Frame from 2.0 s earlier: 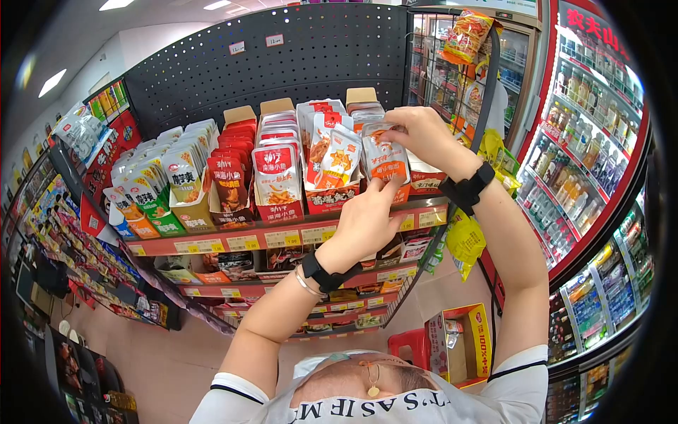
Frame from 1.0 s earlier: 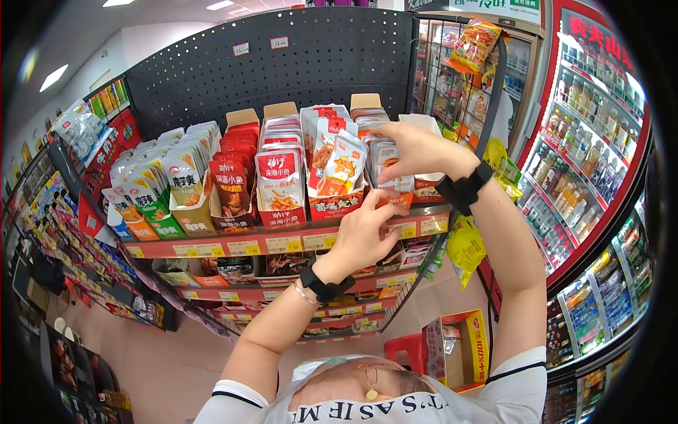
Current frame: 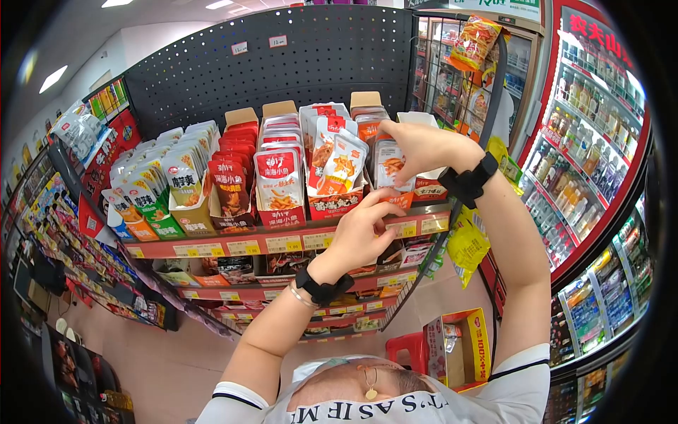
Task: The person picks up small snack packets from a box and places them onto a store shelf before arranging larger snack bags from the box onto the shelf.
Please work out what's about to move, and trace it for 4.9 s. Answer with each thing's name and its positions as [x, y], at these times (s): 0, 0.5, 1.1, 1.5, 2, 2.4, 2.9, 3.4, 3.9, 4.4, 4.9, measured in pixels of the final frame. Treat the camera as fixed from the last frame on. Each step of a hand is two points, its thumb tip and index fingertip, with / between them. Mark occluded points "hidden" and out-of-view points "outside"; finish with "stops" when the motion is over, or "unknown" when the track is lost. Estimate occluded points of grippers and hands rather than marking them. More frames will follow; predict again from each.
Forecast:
left hand: [396, 231]/[402, 217] [400, 228]/[401, 194] [397, 227]/[403, 197] [396, 235]/[400, 196] [394, 237]/[399, 196] [396, 238]/[401, 194] [395, 241]/[399, 197] [396, 240]/[401, 194] [391, 239]/[399, 197] [398, 233]/[408, 208] [392, 241]/[398, 226]
right hand: [401, 182]/[385, 136] [405, 184]/[392, 138] [399, 175]/[378, 127] [398, 173]/[379, 119] [388, 160]/[387, 114] [395, 164]/[405, 120] [388, 163]/[398, 149] [391, 160]/[397, 150] [405, 275]/[412, 255] [402, 417]/[410, 417] outside

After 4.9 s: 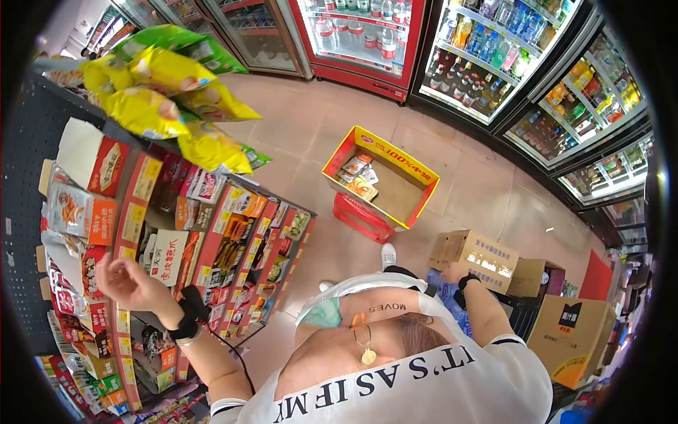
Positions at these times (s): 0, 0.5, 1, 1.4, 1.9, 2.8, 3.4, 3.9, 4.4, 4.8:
few orange and white snack packets: [356, 167] [356, 167] [356, 167] [356, 167] [354, 165] [345, 181] [342, 188] [343, 186] [342, 189] [335, 177]
orange and white snack packet: [368, 176] [368, 176] [368, 176] [368, 176] [368, 176] [368, 176] [368, 176] [361, 173] [372, 174] [363, 156]
left hand: [124, 257]/[105, 252] [294, 222]/[285, 203] [312, 194]/[312, 183] [335, 189]/[332, 170] [351, 191]/[343, 178] [336, 170]/[348, 178] [340, 175]/[345, 179] [342, 173]/[349, 178] [343, 176]/[348, 180] [335, 164]/[340, 168]
right hand: [441, 275]/[446, 277] [440, 231]/[441, 233] [413, 213]/[414, 217] [383, 183]/[383, 185] [357, 163]/[356, 168] [352, 174]/[347, 179] [355, 163]/[354, 170] [368, 179]/[373, 178] [378, 180]/[380, 180] [372, 162]/[371, 164]

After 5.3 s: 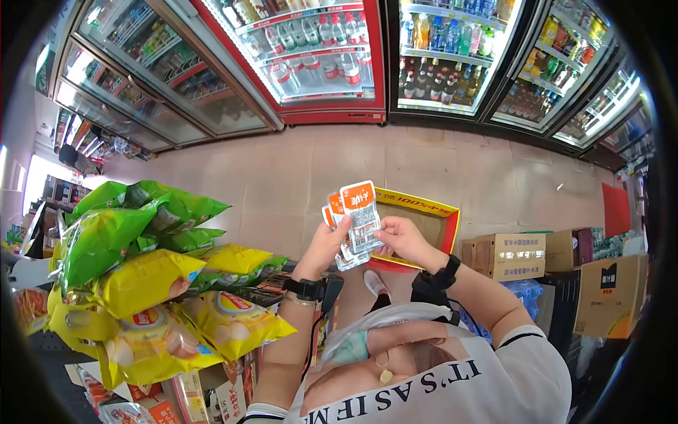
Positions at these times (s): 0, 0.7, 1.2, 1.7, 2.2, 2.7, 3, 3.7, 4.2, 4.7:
few orange and white snack packets: [339, 233] [405, 327] [407, 370] [336, 400] [296, 423] [296, 393] [310, 395] [328, 407] [302, 408] outside
orange and white snack packet: [361, 216] [421, 301] [426, 330] [379, 364] [315, 399] [323, 373] [315, 375] hidden hidden hidden
left hand: [348, 216]/[355, 213] [414, 305]/[417, 291] [409, 340]/[414, 324] [313, 376]/[340, 359] [316, 411]/[313, 389] [283, 377]/[292, 362] [281, 368]/[298, 351] [314, 383]/[329, 368] [322, 407]/[310, 383] outside
right hand: [374, 233]/[373, 235] [430, 290]/[420, 285] [435, 323]/[425, 317] [396, 359]/[385, 347] [314, 397]/[310, 387] [314, 373]/[299, 350] [297, 384]/[276, 365] [310, 393]/[306, 383] [290, 391]/[289, 381] outside/[266, 423]

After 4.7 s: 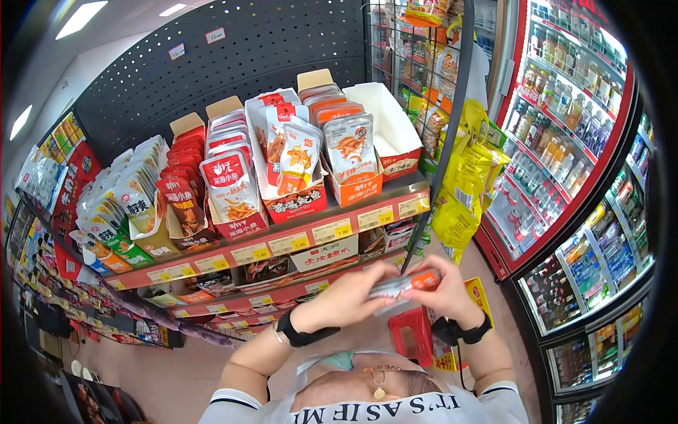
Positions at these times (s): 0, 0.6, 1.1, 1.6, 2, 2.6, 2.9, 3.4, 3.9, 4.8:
few orange and white snack packets: [404, 286] [382, 145] [364, 138] [358, 134] [359, 146] [352, 157] stops
left hand: [392, 301]/[394, 272] [350, 220]/[346, 185] [343, 217]/[345, 184] [345, 218]/[347, 186] [345, 219]/[348, 187] [314, 216]/[307, 183] [308, 216]/[297, 190] [311, 225]/[302, 197] [323, 244]/[325, 228] [354, 301]/[363, 297]
right hand: [407, 295]/[411, 276] [394, 152]/[406, 130] [376, 139]/[370, 103] [367, 134]/[360, 97] [366, 146]/[346, 105] [357, 169]/[350, 135] [350, 170]/[353, 137] [394, 117]/[395, 118] [403, 179]/[407, 184] [450, 321]/[453, 313]

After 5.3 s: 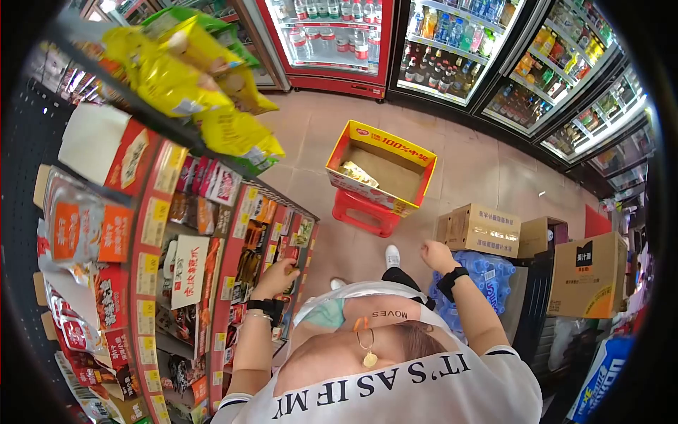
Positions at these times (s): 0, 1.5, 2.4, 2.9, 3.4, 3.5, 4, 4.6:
bunch of gold snack bags: [358, 174] [358, 174] [353, 170] [351, 165] [350, 170] [351, 171] [365, 161] [349, 120]
left hand: [299, 273]/[294, 262] [349, 186]/[340, 169] [362, 179]/[346, 173] [362, 180]/[347, 174] [362, 179]/[347, 173] [362, 179]/[347, 173] [363, 177]/[347, 173] [338, 129]/[356, 134]
right hand: [424, 249]/[424, 248] [391, 179]/[391, 178] [362, 181]/[364, 170] [362, 181]/[356, 173] [359, 186]/[359, 180] [362, 181]/[362, 178] [380, 168]/[381, 166] [363, 135]/[353, 133]

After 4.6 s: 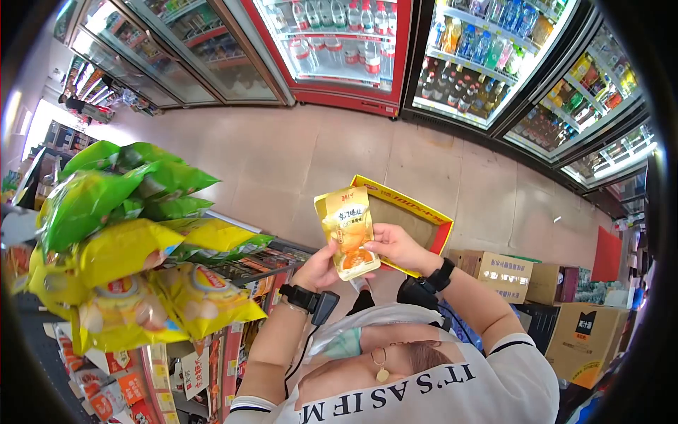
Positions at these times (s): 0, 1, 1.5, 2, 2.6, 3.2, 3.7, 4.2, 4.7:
bunch of gold snack bags: [350, 230] [385, 285] [393, 332] [341, 356] [277, 392] [251, 416] [104, 406] [61, 335] [77, 321]
single gold snack bag: hidden hidden hidden hidden hidden [252, 391] [234, 388] [226, 392] [228, 396]
left hand: [335, 238]/[360, 231] [356, 273]/[383, 269] [379, 324]/[395, 316] [340, 352]/[349, 336] [293, 382]/[300, 365] [256, 399]/[275, 388] [232, 396]/[252, 384] [223, 399]/[240, 385] [228, 402]/[245, 394]
right hand: [366, 245]/[354, 237] [405, 271]/[402, 258] [403, 312]/[401, 307] [366, 324]/[363, 316] [293, 372]/[295, 361] [253, 395]/[256, 387] unknown

